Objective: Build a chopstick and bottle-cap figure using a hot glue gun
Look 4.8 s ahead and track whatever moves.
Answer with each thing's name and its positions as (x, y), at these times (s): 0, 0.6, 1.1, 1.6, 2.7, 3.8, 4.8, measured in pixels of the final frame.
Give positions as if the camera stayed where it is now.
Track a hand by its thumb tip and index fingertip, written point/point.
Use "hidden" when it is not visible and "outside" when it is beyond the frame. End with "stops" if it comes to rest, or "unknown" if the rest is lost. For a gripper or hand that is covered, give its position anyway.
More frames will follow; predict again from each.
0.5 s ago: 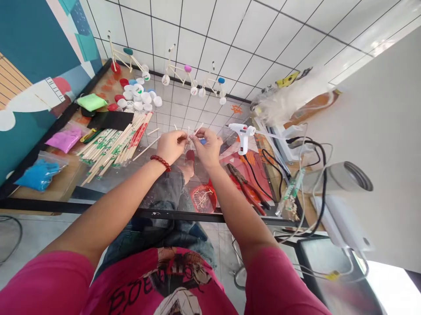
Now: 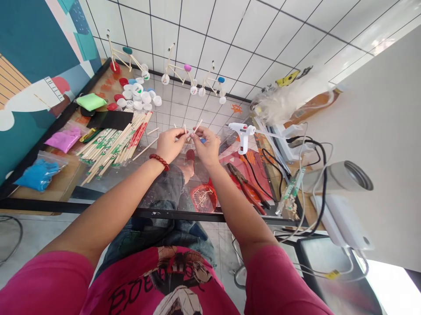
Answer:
right hand: (192, 134)/(192, 130) (193, 134)/(192, 133) (194, 134)/(193, 134) (194, 136)/(194, 136) (201, 128)/(200, 123) (194, 135)/(194, 128) (193, 136)/(194, 131)

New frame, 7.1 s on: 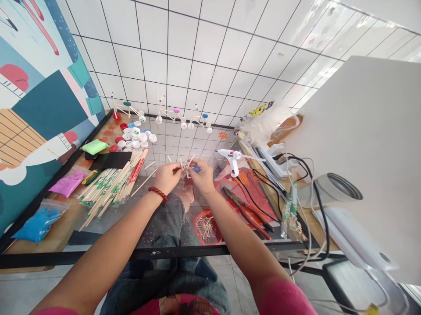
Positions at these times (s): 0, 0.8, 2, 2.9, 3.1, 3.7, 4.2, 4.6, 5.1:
left hand: (183, 170)/(184, 172) (183, 169)/(183, 172) (183, 170)/(184, 171) (183, 170)/(184, 172) (182, 172)/(184, 172) (183, 169)/(185, 171) (183, 169)/(185, 169) (183, 170)/(185, 170) (176, 174)/(183, 164)

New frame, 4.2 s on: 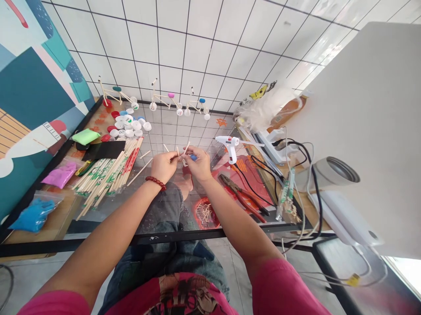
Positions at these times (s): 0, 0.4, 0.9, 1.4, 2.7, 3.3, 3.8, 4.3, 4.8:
cut wooden chopstick piece: hidden hidden hidden hidden hidden hidden hidden (155, 147) (167, 170)
left hand: (179, 158)/(181, 158) (179, 158)/(181, 158) (172, 163)/(179, 152) (165, 163)/(172, 149) (157, 160)/(165, 153) (164, 159)/(170, 162) (159, 152)/(168, 152) (149, 149)/(153, 149) (160, 170)/(165, 171)
right hand: (183, 156)/(182, 150) (183, 155)/(183, 149) (183, 156)/(183, 148) (198, 159)/(191, 143) (196, 152)/(199, 141) (202, 149)/(199, 143) (212, 144)/(210, 138) (214, 145)/(209, 139) (178, 181)/(167, 176)

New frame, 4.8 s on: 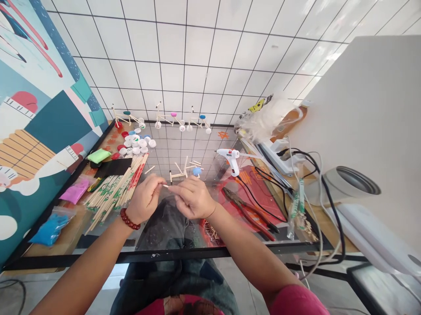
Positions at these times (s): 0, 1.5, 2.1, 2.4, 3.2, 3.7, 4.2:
cut wooden chopstick piece: (166, 186) (164, 199) (166, 193) (166, 192) (170, 192) (165, 197) (165, 197)
short wooden chopstick piece: (149, 170) (149, 170) (149, 170) (149, 170) (150, 168) (163, 197) (164, 197)
left hand: (161, 185)/(167, 186) (125, 168)/(124, 166) (149, 186)/(145, 192) (145, 187)/(140, 193) (143, 173)/(142, 171) (160, 201)/(159, 195) (156, 198)/(160, 199)
right hand: (178, 196)/(168, 191) (167, 204)/(176, 203) (169, 197)/(177, 194) (170, 196)/(176, 195) (170, 196)/(176, 195) (165, 199)/(171, 201) (165, 201)/(173, 204)

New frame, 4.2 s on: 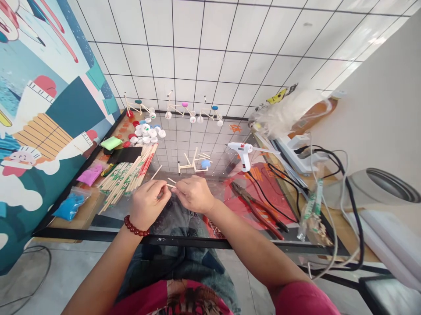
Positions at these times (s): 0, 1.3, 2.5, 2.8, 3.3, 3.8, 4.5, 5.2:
short wooden chopstick piece: (171, 186) (181, 175) (179, 176) (177, 178) (180, 181) (180, 185) stops
left hand: (163, 186)/(167, 188) (174, 179)/(177, 175) (174, 178)/(176, 175) (171, 178)/(173, 185) (174, 187)/(171, 196) (177, 191)/(179, 195) (180, 195)/(179, 198) (180, 191)/(182, 197)
right hand: (172, 189)/(179, 193) (182, 177)/(189, 188) (181, 180)/(188, 186) (181, 179)/(182, 182) (178, 180)/(180, 183) (178, 180)/(181, 185) stops

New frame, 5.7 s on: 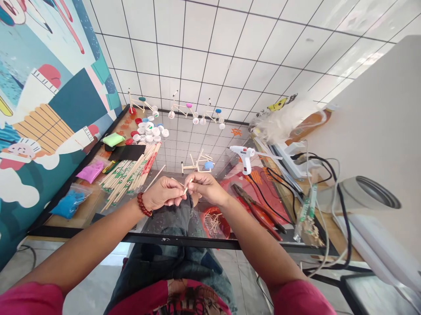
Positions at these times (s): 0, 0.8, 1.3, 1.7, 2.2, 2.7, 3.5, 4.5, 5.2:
chopstick figure with blue bottle cap: (195, 165) (195, 165) (195, 165) (195, 165) (198, 165) (195, 161) (187, 152) (187, 152) (195, 145)
cut wooden chopstick piece: (184, 186) (184, 186) (184, 186) (177, 191) (175, 190) (175, 190) (175, 188) (179, 190) (179, 190)
short wooden chopstick piece: (186, 186) (196, 174) (191, 179) (199, 181) stops
left hand: (186, 194)/(184, 199) (151, 232)/(149, 232) (157, 176)/(159, 179) (175, 175)/(176, 175) (187, 177)/(187, 156) (185, 173)/(185, 156) (171, 183)/(179, 182) (179, 158)/(178, 158) (182, 150)/(184, 149)
right hand: (187, 186)/(187, 189) (193, 173)/(195, 174) (192, 181)/(193, 184) (207, 183)/(212, 184) (210, 176)/(217, 153) (211, 167)/(220, 151) (208, 167)/(207, 157) (207, 168)/(206, 158) (216, 154)/(210, 152)

